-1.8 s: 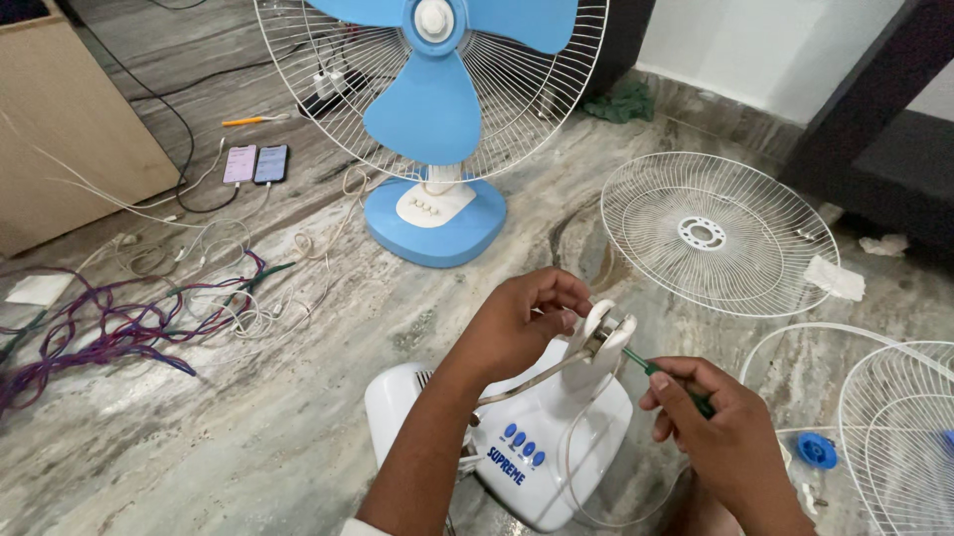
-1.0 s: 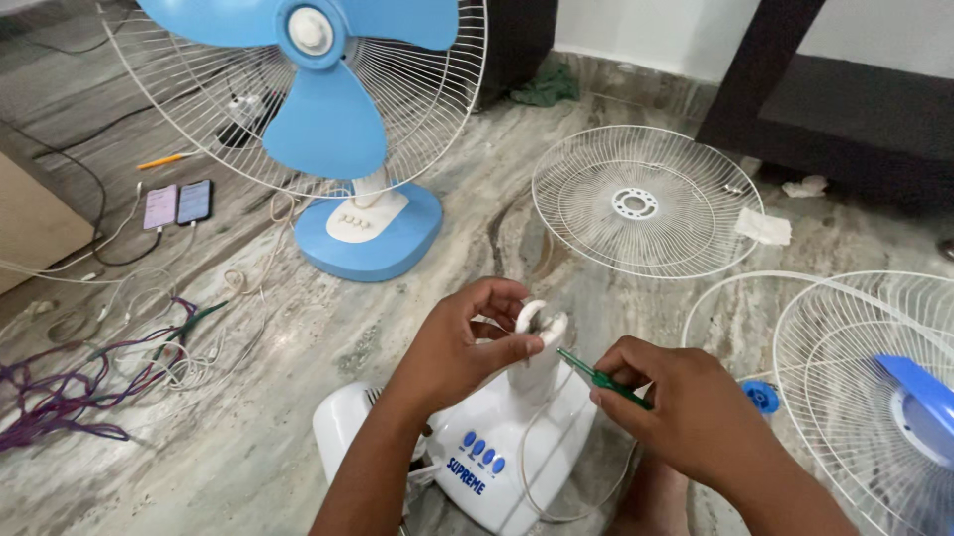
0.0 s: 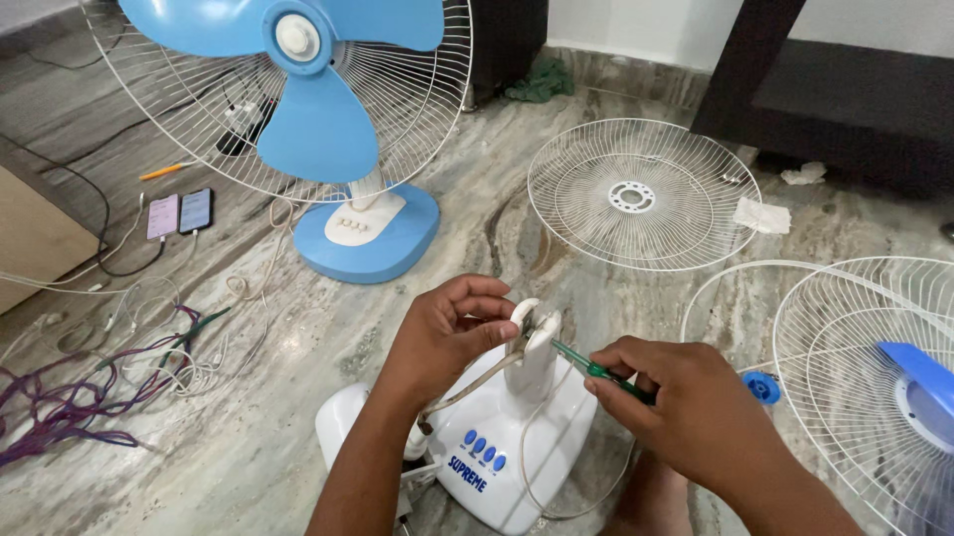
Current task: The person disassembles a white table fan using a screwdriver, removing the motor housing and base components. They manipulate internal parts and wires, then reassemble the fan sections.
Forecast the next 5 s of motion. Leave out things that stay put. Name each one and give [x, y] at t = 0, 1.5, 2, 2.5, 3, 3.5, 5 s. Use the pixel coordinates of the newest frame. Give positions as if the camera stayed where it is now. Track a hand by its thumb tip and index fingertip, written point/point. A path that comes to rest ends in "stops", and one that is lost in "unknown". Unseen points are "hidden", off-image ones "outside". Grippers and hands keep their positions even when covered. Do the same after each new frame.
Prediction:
green-handled screwdriver: [599, 372] [574, 349] [567, 350] [560, 341] [561, 338] [565, 340] [672, 366]
white fan base with black underside: [510, 435] [516, 434] [512, 436] [513, 433] [512, 432] [511, 432] [513, 493]
left hand: [515, 330]/[508, 294] [512, 314]/[519, 302] [531, 351]/[536, 290] [532, 350]/[539, 293] [546, 355]/[539, 284] [543, 351]/[532, 283] [460, 459]/[452, 404]
right hand: [588, 385]/[596, 370] [584, 366]/[594, 357] [583, 361]/[576, 365] [574, 347]/[565, 362] [576, 347]/[555, 366] [589, 356]/[589, 357] [682, 371]/[668, 360]

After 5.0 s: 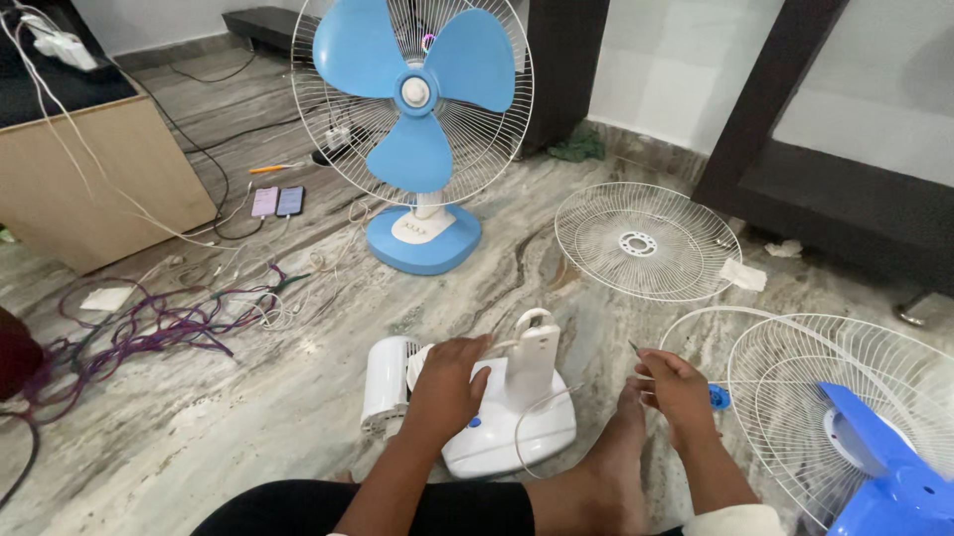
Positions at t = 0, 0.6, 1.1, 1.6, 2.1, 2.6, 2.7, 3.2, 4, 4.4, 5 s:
green-handled screwdriver: [642, 359] [630, 381] [628, 382] [641, 378] [633, 359] [568, 377] [567, 372] [583, 321] [653, 323] [631, 342] [583, 394]
white fan base with black underside: [510, 409] [510, 409] [510, 409] [510, 409] [510, 409] [513, 431] [517, 427] [518, 374] [558, 393] [566, 416] [536, 454]
left hand: [489, 371]/[489, 336] [482, 387]/[472, 386] [492, 382]/[491, 371] [495, 395]/[493, 390] [496, 390]/[492, 373] [569, 357]/[538, 319] [565, 348]/[536, 321] [439, 265]/[427, 271] [490, 347]/[505, 361] [478, 344]/[500, 371] [481, 384]/[488, 407]
right hand: [649, 361]/[641, 356] [631, 391]/[625, 375] [619, 396]/[639, 394] [641, 388]/[646, 386] [619, 365]/[629, 369] [560, 379]/[566, 379] [559, 371]/[567, 375] [583, 349]/[587, 333] [634, 322]/[643, 333] [617, 349]/[635, 350] [579, 405]/[587, 388]

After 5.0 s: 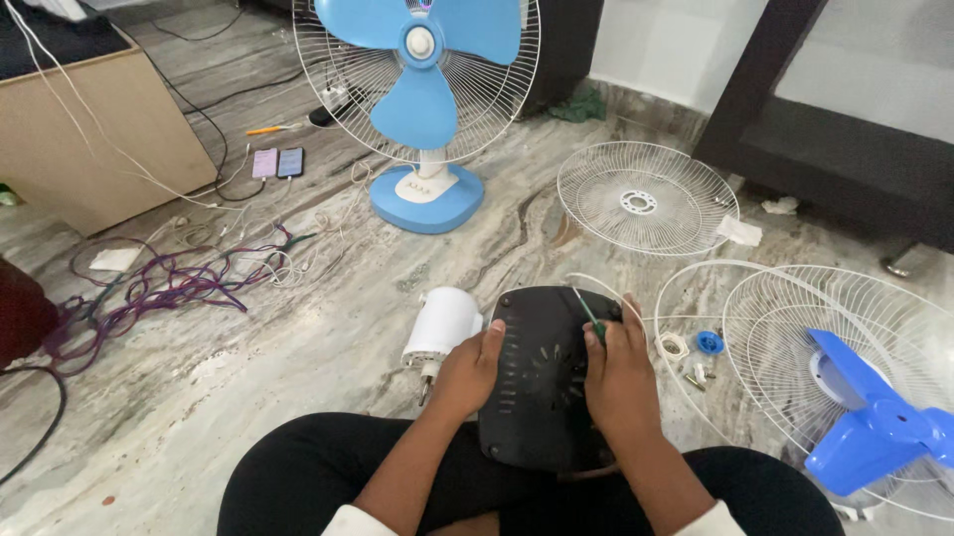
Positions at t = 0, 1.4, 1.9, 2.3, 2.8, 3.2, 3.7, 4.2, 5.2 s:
green-handled screwdriver: [595, 322] [609, 296] [593, 296] [587, 296] [582, 301] [593, 304] [592, 317] [562, 308] [584, 318]
white fan base with black underside: [552, 378] [566, 352] [561, 358] [558, 356] [558, 357] [564, 363] [571, 367] [568, 371] [581, 380]
left hand: [500, 317]/[504, 341] [543, 293]/[557, 274] [540, 295]/[556, 275] [539, 295]/[554, 272] [543, 299]/[556, 269] [552, 309]/[554, 281] [553, 317]/[558, 281] [548, 309]/[556, 274] [553, 322]/[559, 283]
right hand: [591, 331]/[598, 317] [604, 289]/[611, 285] [584, 294]/[591, 286] [578, 296]/[587, 288] [570, 304]/[575, 293] [579, 306]/[576, 296] [580, 316]/[591, 310] [558, 314]/[571, 302] [579, 315]/[598, 322]

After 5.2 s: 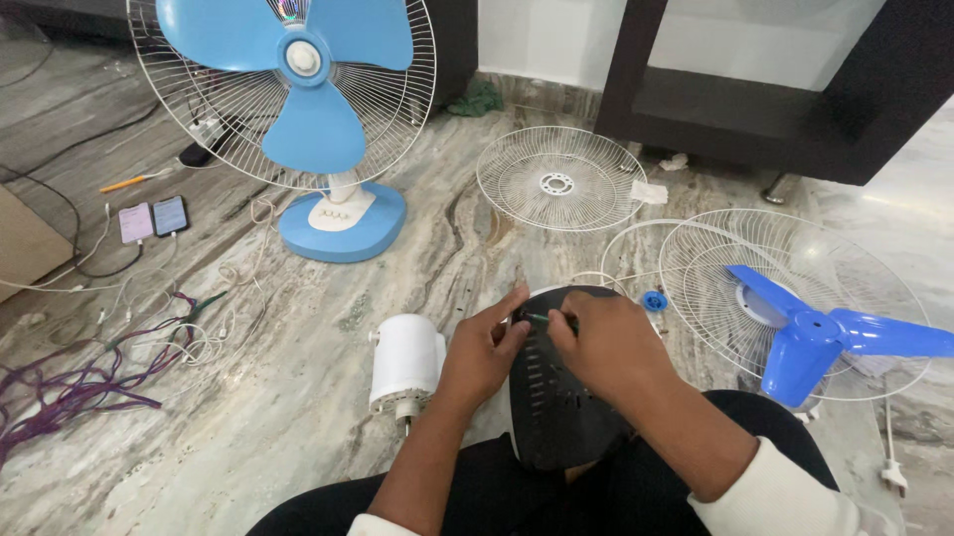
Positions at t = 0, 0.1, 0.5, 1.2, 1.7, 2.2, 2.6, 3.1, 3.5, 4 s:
green-handled screwdriver: [558, 320] [560, 320] [551, 322] [587, 315] [583, 293] [571, 309] [573, 315] [569, 315] stops
white fan base with black underside: [566, 381] [567, 382] [563, 385] [589, 372] [580, 377] [565, 367] [567, 368] [571, 375] stops
left hand: [525, 331]/[522, 289] [526, 331]/[523, 288] [529, 331]/[519, 290] [570, 340]/[540, 300] [546, 359]/[520, 289] [531, 332]/[530, 299] [517, 333]/[524, 307] [523, 334]/[523, 312] stops
right hand: [552, 319]/[571, 320] [546, 323]/[560, 315] [545, 317]/[561, 306] [579, 326]/[585, 302] [574, 297]/[576, 288] [560, 315]/[565, 289] [560, 319]/[567, 296] [558, 319]/[567, 299] [558, 322]/[567, 302] [555, 324]/[560, 292]

